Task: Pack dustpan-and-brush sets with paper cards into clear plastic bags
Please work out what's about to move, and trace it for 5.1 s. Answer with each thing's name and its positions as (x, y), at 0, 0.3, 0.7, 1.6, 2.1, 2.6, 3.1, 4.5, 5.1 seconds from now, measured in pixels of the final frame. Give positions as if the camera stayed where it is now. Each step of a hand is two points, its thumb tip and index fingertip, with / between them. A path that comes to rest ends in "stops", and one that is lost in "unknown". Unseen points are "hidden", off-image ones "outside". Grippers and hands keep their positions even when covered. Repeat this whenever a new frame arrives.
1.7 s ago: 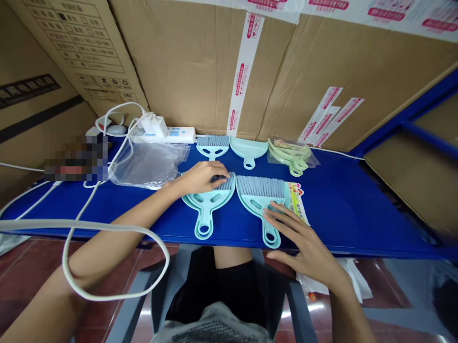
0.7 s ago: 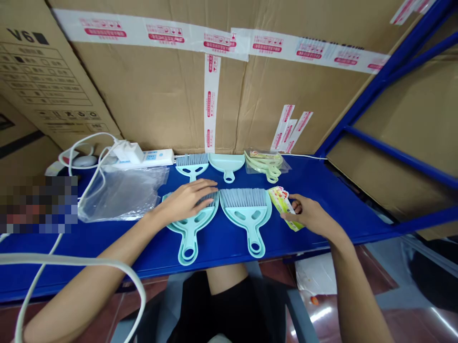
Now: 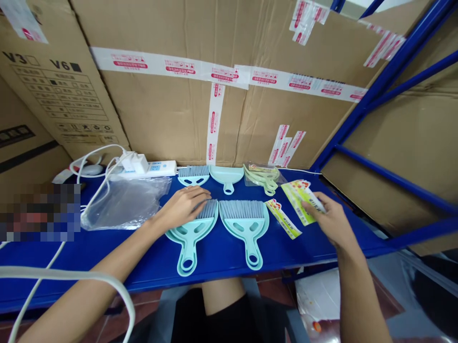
yellow-green paper card: hidden hidden (211, 201) (199, 205) (198, 210) stops
yellow-green paper card: (303, 201) (264, 192) (227, 193) (238, 204) (239, 206) (244, 203) (240, 207) stops
yellow-green paper card: (283, 218) (283, 218) (283, 218) (283, 218) (283, 218) (283, 218) (283, 218) (277, 217) (268, 224)
left hand: (207, 202)/(213, 200) (211, 202)/(216, 194) (208, 197)/(210, 190) (198, 213)/(203, 199) (195, 215)/(204, 199) (196, 214)/(204, 200) (197, 215)/(205, 200) (198, 195)/(198, 196) (198, 195)/(199, 196)
right hand: (297, 204)/(300, 201) (264, 195)/(264, 195) (229, 191)/(228, 200) (238, 210)/(231, 197) (242, 214)/(230, 199) (248, 210)/(233, 190) (243, 213)/(229, 195) (276, 205)/(278, 203) (274, 192)/(281, 197)

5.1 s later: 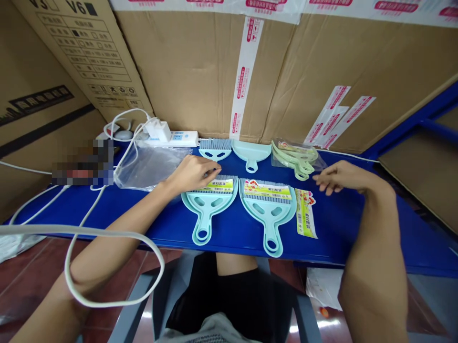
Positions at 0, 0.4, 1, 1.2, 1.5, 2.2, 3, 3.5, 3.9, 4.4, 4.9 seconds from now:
light blue dustpan-and-brush set: (268, 209) (268, 209) (268, 209) (268, 209) (268, 209) (268, 209) (268, 209) (268, 209) (268, 209) (267, 209) (279, 192)
yellow-green paper card: (268, 191) (268, 191) (268, 191) (268, 191) (268, 191) (268, 191) (268, 191) (268, 191) (268, 191) (268, 194) (281, 171)
left hand: (218, 171)/(219, 172) (219, 171)/(219, 175) (220, 169)/(212, 176) (220, 170)/(213, 176) (223, 177)/(223, 175) (220, 174)/(217, 177) (219, 175)/(217, 178) (220, 175)/(218, 179) (221, 175)/(219, 178) (220, 171)/(219, 174) (229, 170)/(232, 178)
right hand: (309, 179)/(317, 185) (302, 151)/(307, 145) (291, 152)/(287, 156) (287, 153)/(282, 158) (268, 174)/(266, 174) (283, 224)/(262, 169) (274, 209)/(262, 174) (288, 229)/(262, 178) (270, 180)/(268, 171) (266, 259)/(263, 253) (283, 251)/(275, 245)

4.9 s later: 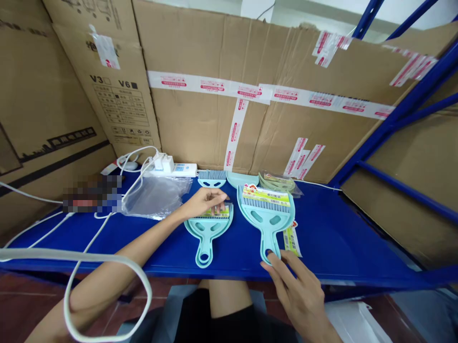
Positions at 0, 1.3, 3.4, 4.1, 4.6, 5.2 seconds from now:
light blue dustpan-and-brush set: (266, 213) (224, 200) (252, 185) (269, 178) (267, 179) (260, 206)
yellow-green paper card: (266, 197) (228, 187) (266, 187) (281, 180) (279, 180) (270, 199)
clear plastic bag: (155, 196) (155, 196) (168, 198) (222, 215) (241, 227) (220, 247)
left hand: (227, 196)/(228, 204) (218, 189)/(222, 187) (163, 179)/(163, 174) (216, 199)/(219, 192) (222, 211)/(223, 206) (226, 206)/(228, 211)
right hand: (272, 260)/(266, 255) (280, 213)/(270, 215) (265, 175)/(266, 176) (280, 169)/(279, 174) (281, 169)/(281, 170) (262, 190)/(259, 185)

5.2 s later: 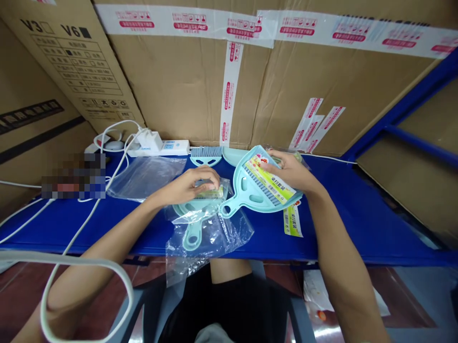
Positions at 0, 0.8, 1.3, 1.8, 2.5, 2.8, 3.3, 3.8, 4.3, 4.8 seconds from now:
light blue dustpan-and-brush set: (259, 185) (224, 202) (216, 205) (230, 181) (232, 171) (227, 167) (225, 165) (222, 161) (224, 173) (220, 172)
yellow-green paper card: (270, 177) (239, 197) (233, 201) (248, 181) (248, 173) (238, 169) (236, 167) (234, 164) (236, 177) (234, 177)
clear plastic bag: (208, 232) (199, 227) (197, 218) (219, 183) (223, 173) (218, 170) (214, 169) (216, 163) (225, 175) (230, 179)
left hand: (217, 187)/(219, 192) (215, 180)/(219, 183) (211, 176)/(217, 178) (174, 139)/(174, 143) (206, 162)/(206, 163) (199, 156)/(199, 157) (191, 147)/(190, 160) (188, 145)/(188, 155) (195, 150)/(194, 158) (190, 147)/(190, 157)
right hand: (259, 166)/(258, 161) (230, 180)/(235, 178) (226, 181)/(228, 178) (245, 164)/(249, 164) (252, 157)/(251, 159) (245, 168)/(242, 153) (253, 158)/(254, 144) (253, 160)/(264, 139) (258, 153)/(247, 157) (261, 150)/(255, 153)

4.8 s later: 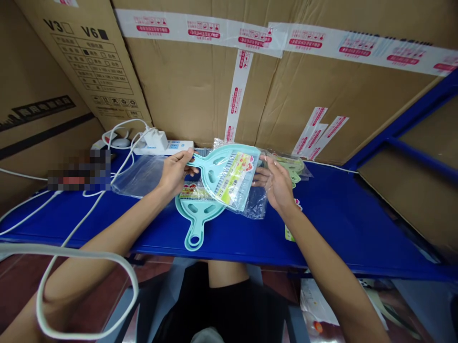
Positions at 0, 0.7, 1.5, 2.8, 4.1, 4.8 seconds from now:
light blue dustpan-and-brush set: (225, 173) (225, 171) (232, 175) (257, 160) (294, 162) (286, 160)
yellow-green paper card: (238, 179) (236, 173) (248, 177) (270, 162) (294, 157) (288, 156)
clear plastic bag: (236, 181) (240, 176) (238, 178) (263, 164) (298, 159) (289, 159)
left hand: (197, 147)/(196, 158) (199, 150)/(195, 160) (206, 154)/(216, 165) (212, 166)/(221, 159) (214, 169)/(221, 163) (214, 168)/(220, 164)
right hand: (267, 155)/(260, 157) (261, 158)/(252, 161) (256, 166)/(255, 157) (274, 160)/(284, 142) (305, 156)/(304, 159) (289, 175)/(291, 167)

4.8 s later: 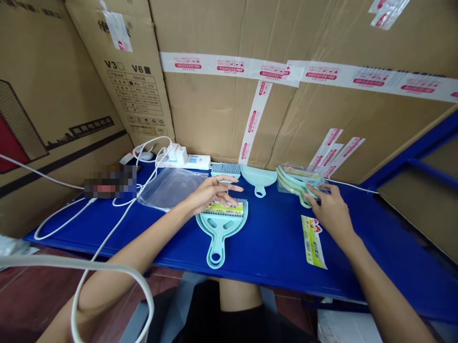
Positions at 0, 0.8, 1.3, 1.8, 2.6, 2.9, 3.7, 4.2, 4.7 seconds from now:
light blue dustpan-and-brush set: (222, 220) (222, 220) (222, 220) (218, 223) (217, 228) (216, 229) (243, 210) (250, 198) (240, 220)
yellow-green paper card: (224, 208) (224, 208) (224, 208) (223, 210) (223, 214) (223, 215) (243, 198) (251, 188) (248, 216)
left hand: (234, 185)/(239, 181) (217, 179)/(223, 178) (219, 184)/(224, 185) (220, 188)/(224, 190) (227, 193)/(232, 195) (232, 193)/(233, 195) (230, 181)/(227, 179) (235, 188)/(234, 182) (240, 205)/(244, 197)
right hand: (306, 193)/(308, 185) (282, 188)/(286, 173) (233, 242)/(234, 192) (233, 237)/(239, 194) (238, 214)/(242, 202) (236, 225)/(240, 203) (268, 207)/(262, 190) (274, 199)/(274, 187) (267, 188)/(262, 202)

